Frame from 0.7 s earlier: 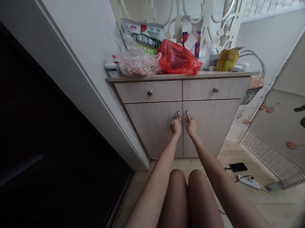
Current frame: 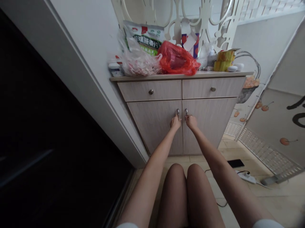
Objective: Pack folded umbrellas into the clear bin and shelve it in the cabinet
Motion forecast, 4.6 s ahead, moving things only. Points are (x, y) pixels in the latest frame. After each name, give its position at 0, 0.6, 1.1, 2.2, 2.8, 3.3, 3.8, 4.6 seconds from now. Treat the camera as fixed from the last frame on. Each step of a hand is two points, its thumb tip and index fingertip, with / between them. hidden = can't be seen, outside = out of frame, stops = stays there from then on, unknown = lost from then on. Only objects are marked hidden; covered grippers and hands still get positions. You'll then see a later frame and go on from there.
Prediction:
light wood cabinet door: (159, 128) (157, 129) (157, 129) (151, 137) (123, 153) (109, 148) stops
light wood cabinet door: (206, 127) (207, 127) (207, 127) (212, 129) (239, 145) (251, 146) stops
white storage box: (182, 109) (182, 109) (182, 109) (182, 109) (182, 109) (182, 109) (184, 108) (165, 114)
left hand: (180, 120)/(179, 116) (168, 119)/(168, 112) (174, 117)/(173, 114) (159, 144)/(159, 144) (104, 168)/(102, 167) (96, 170)/(77, 165) (176, 112)/(174, 106) (156, 120)/(154, 114)
right hand: (186, 117)/(187, 117) (193, 118)/(194, 107) (190, 116)/(192, 111) (202, 135)/(202, 134) (261, 161)/(259, 158) unknown

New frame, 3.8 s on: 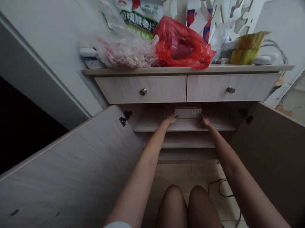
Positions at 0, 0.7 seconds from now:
white storage box: (188, 112) (164, 119)
left hand: (178, 116)/(176, 108) (153, 128)/(151, 120)
right hand: (202, 112)/(202, 112) (180, 124)/(181, 121)

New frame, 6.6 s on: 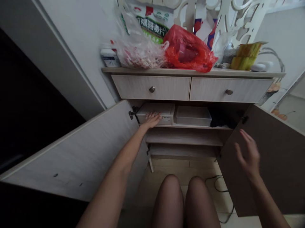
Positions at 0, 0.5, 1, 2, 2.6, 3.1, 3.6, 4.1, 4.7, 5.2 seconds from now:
light wood cabinet door: (86, 161) (86, 161) (125, 163) (159, 133) (159, 131) (157, 133) (157, 133) (157, 133) (159, 135) (150, 146)
light wood cabinet door: (269, 161) (269, 161) (241, 154) (214, 133) (215, 132) (218, 135) (218, 135) (218, 135) (216, 137) (227, 143)
white storage box: (157, 114) (152, 144) stops
left hand: (161, 117)/(161, 112) (42, 199)/(4, 192) (102, 185)/(107, 177) (183, 124)/(183, 123) (184, 122)/(183, 121) (184, 125)/(178, 136) unknown

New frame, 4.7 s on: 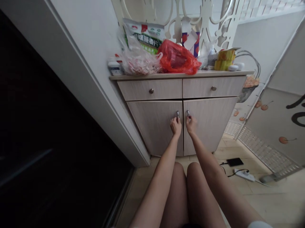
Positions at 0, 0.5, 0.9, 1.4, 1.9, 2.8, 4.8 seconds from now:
light wood cabinet door: (159, 129) (153, 136) (141, 152) (121, 151) (113, 148) stops
light wood cabinet door: (207, 127) (214, 129) (229, 142) (252, 145) (254, 140) stops
clear plastic bin: (188, 114) (188, 114) (188, 114) (188, 114) (188, 114) (187, 125) (188, 166)
navy blue folded umbrella: (208, 113) (208, 113) (208, 113) (208, 113) (208, 113) (208, 113) (193, 153)
left hand: (178, 119)/(179, 119) (164, 138)/(165, 138) (132, 158)/(133, 157) (96, 166)/(97, 166) (140, 141)/(136, 135) (172, 135)/(175, 135) (167, 173)/(168, 165)
right hand: (188, 117)/(188, 117) (204, 133)/(203, 132) (239, 152)/(235, 148) (284, 159)/(278, 160) (238, 136)/(236, 131) (204, 133)/(204, 135) (207, 152)/(205, 148)

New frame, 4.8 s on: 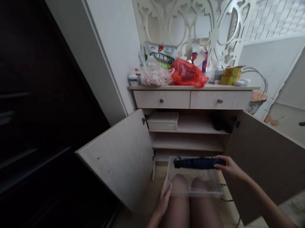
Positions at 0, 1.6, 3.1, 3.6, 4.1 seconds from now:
navy blue folded umbrella: (198, 163) (191, 164) stops
dark plaid folded umbrella: (217, 123) (218, 121) (191, 176) stops
right hand: (213, 165)/(211, 160) (218, 128)/(218, 126) (214, 143)/(211, 142) (222, 128)/(223, 126) unknown

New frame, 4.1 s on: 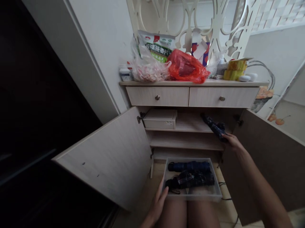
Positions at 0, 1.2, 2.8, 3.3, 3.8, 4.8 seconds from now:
white storage box: (160, 119) (160, 119) hidden (176, 121) (161, 130) (173, 140)
clear plastic bin: (192, 179) (191, 181) (189, 179) (190, 179) (212, 163) (209, 147)

